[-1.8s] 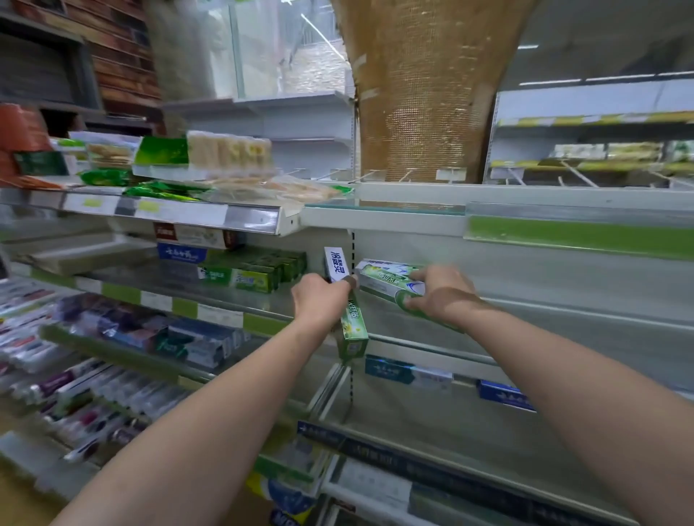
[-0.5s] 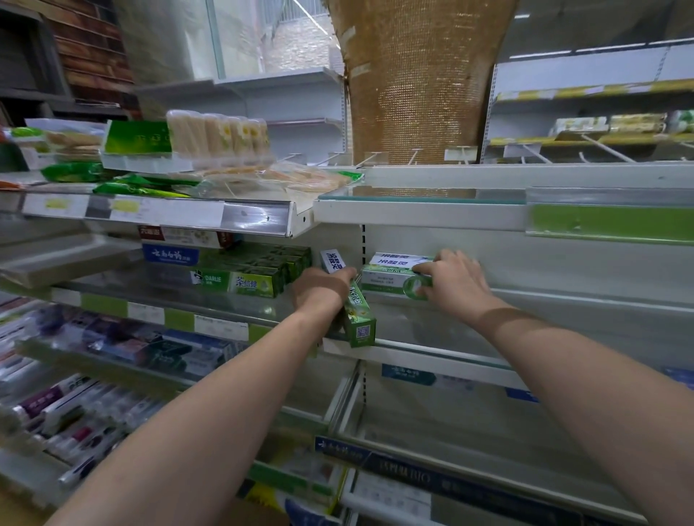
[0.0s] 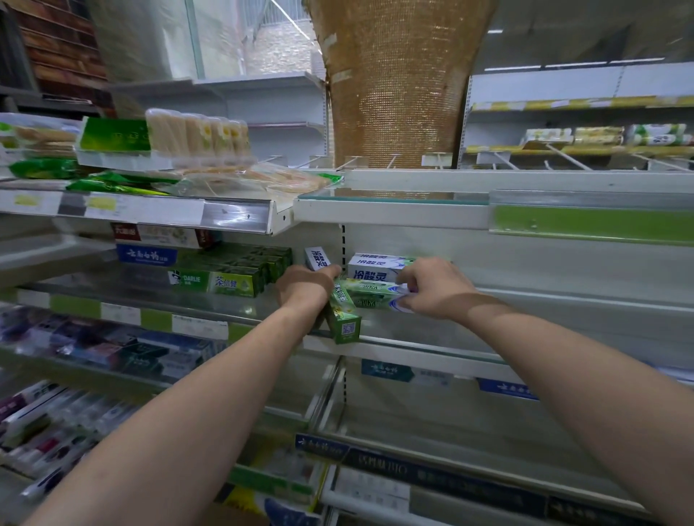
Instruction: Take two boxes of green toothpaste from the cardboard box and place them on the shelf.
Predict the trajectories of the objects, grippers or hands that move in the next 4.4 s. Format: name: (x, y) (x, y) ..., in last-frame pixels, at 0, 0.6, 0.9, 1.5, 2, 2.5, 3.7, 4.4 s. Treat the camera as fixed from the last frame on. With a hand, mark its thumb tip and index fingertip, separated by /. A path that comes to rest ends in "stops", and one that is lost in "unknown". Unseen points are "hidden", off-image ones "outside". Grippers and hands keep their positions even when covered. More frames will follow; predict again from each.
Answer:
green and white toothpaste box: (382, 295) (399, 314) (393, 320) (392, 317) (379, 287) (381, 280) (416, 282) (416, 282)
green and white toothpaste box: (335, 296) (335, 296) (331, 296) (314, 283) (320, 287) (325, 288) (385, 304) (408, 293)
left hand: (339, 261)/(326, 282) (340, 262)/(327, 281) (335, 263)/(321, 281) (315, 254)/(304, 275) (321, 258)/(305, 276) (326, 259)/(306, 276) (395, 310)/(377, 277) (425, 295)/(400, 288)
right hand: (399, 298)/(397, 286) (387, 294)/(395, 281) (424, 315)/(360, 297) (398, 329)/(393, 301) (384, 291)/(392, 273) (387, 283)/(397, 266) (483, 274)/(478, 277) (516, 275)/(509, 286)

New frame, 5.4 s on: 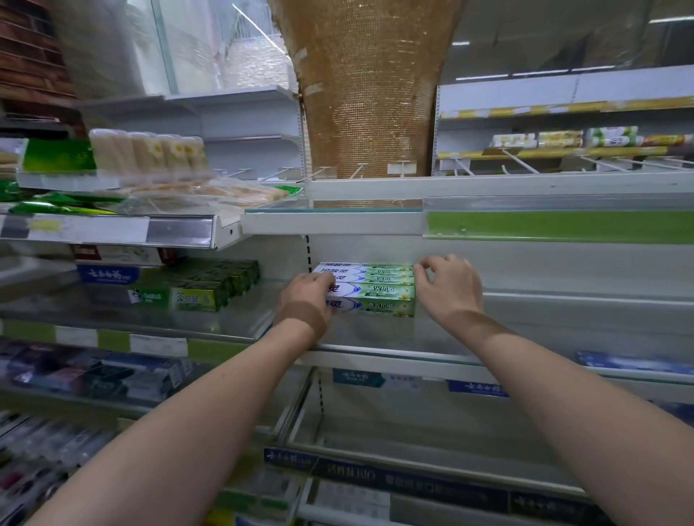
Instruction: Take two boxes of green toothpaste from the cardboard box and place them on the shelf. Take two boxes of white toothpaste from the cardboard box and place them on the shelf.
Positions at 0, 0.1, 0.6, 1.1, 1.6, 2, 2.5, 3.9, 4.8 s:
green and white toothpaste box: (363, 299) (365, 297) (368, 262) (370, 256) (368, 256) (362, 258) stops
left hand: (334, 302)/(331, 282) (327, 296)/(331, 278) (326, 258)/(338, 256) (334, 256)/(341, 252) (340, 258)/(342, 239) (303, 280)/(291, 262) (118, 387)/(98, 366) outside outside
right hand: (421, 263)/(421, 270) (428, 260)/(428, 266) (446, 257)/(448, 265) (448, 256)/(449, 263) (427, 258)/(430, 267) (339, 274)/(343, 272) (156, 358)/(159, 346) outside outside

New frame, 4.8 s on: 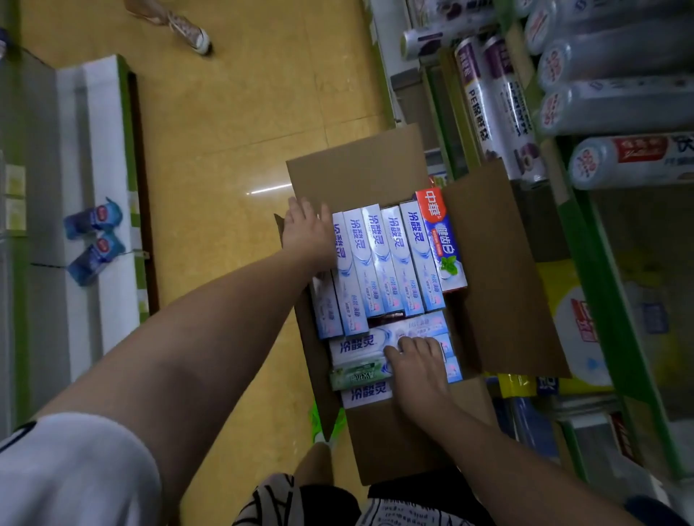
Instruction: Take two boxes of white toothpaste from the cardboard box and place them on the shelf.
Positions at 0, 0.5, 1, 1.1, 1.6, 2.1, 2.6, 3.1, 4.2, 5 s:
green and white toothpaste box: (377, 371) (377, 371) (388, 376) (391, 377) (386, 365) (457, 357) hidden hidden hidden hidden
white and blue toothpaste box: (324, 291) (325, 297) (326, 315) (325, 321) (264, 405) hidden hidden hidden hidden hidden
left hand: (329, 258)/(318, 201) (326, 260)/(317, 222) (330, 293)/(320, 235) (329, 289)/(322, 239) (342, 311)/(319, 279) (328, 178)/(263, 45) unknown
right hand: (404, 389)/(396, 366) (401, 383)/(393, 363) (410, 379)/(405, 363) (416, 380)/(409, 366) (418, 388)/(414, 372) (444, 451)/(508, 394) unknown

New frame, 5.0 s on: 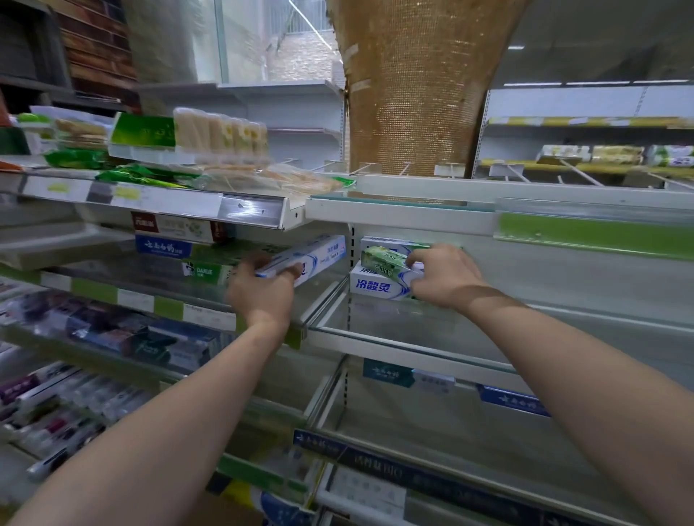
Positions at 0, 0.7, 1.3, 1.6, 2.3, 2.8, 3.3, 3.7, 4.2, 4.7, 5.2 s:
green and white toothpaste box: (397, 268) (396, 319) (389, 329) (377, 315) (410, 263) (405, 261) (405, 259) (408, 260) stops
white and blue toothpaste box: (305, 260) (299, 261) (292, 264) (293, 262) (293, 261) (295, 260) (295, 260) (289, 259) (311, 284) (513, 309) outside
left hand: (298, 265)/(271, 258) (294, 266)/(269, 259) (289, 265)/(266, 260) (288, 264)/(267, 258) (279, 266)/(264, 257) (291, 261)/(269, 255) (290, 263)/(268, 256) (282, 261)/(258, 256) (306, 286)/(278, 282) (477, 311)/(447, 298) (630, 337)/(600, 315)
right hand: (415, 277)/(406, 264) (379, 309)/(377, 288) (407, 329)/(358, 318) (377, 332)/(378, 304) (398, 265)/(409, 249) (396, 259)/(401, 248) (391, 259)/(400, 248) (405, 259)/(423, 245) (445, 281)/(464, 270) (627, 307)/(641, 301) outside

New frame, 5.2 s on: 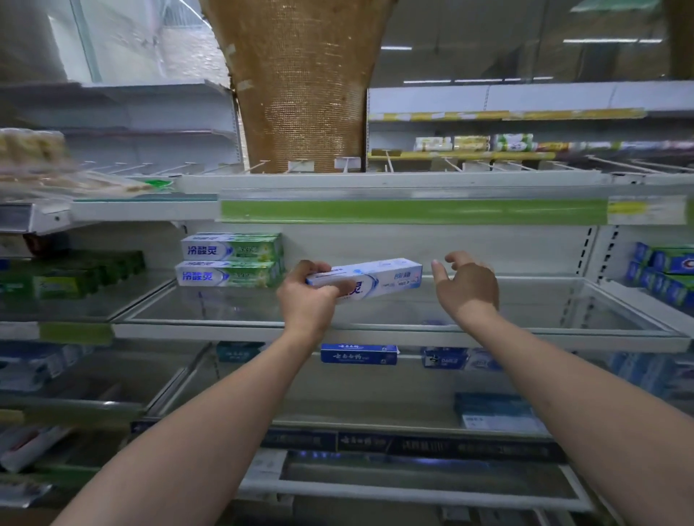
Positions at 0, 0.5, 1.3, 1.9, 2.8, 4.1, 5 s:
white and blue toothpaste box: (365, 280) (365, 268) (358, 267) (354, 266) (352, 260) stops
left hand: (353, 286)/(331, 272) (348, 246)/(323, 248) (347, 267)/(342, 256) (327, 272)/(323, 255) outside outside outside
right hand: (437, 259)/(447, 258) (435, 243)/(442, 248) (416, 243)/(423, 250) (387, 268)/(390, 268) (40, 434)/(59, 398) outside outside

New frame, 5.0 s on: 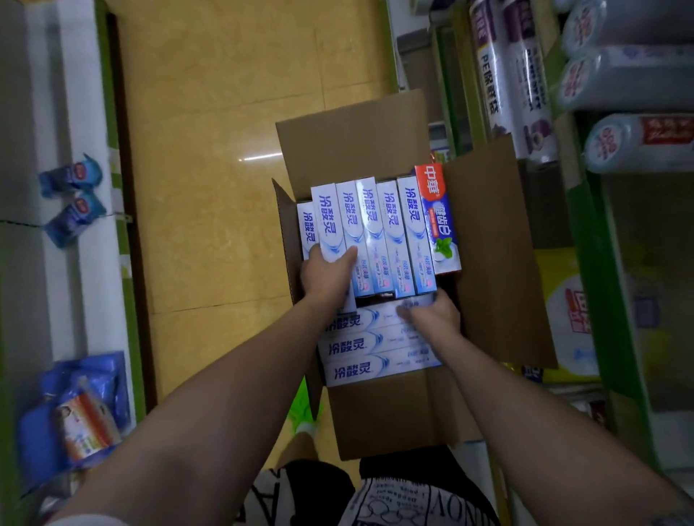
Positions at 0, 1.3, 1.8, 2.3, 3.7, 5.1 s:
white and blue toothpaste box: (333, 245) (325, 290) (323, 280) hidden hidden hidden
white and blue toothpaste box: (380, 317) (379, 339) (400, 402) hidden hidden hidden
left hand: (354, 246)/(336, 245) (348, 290)/(325, 282) (343, 291)/(324, 264) unknown
right hand: (399, 309)/(417, 293) (400, 355)/(397, 339) (404, 410)/(460, 424) unknown

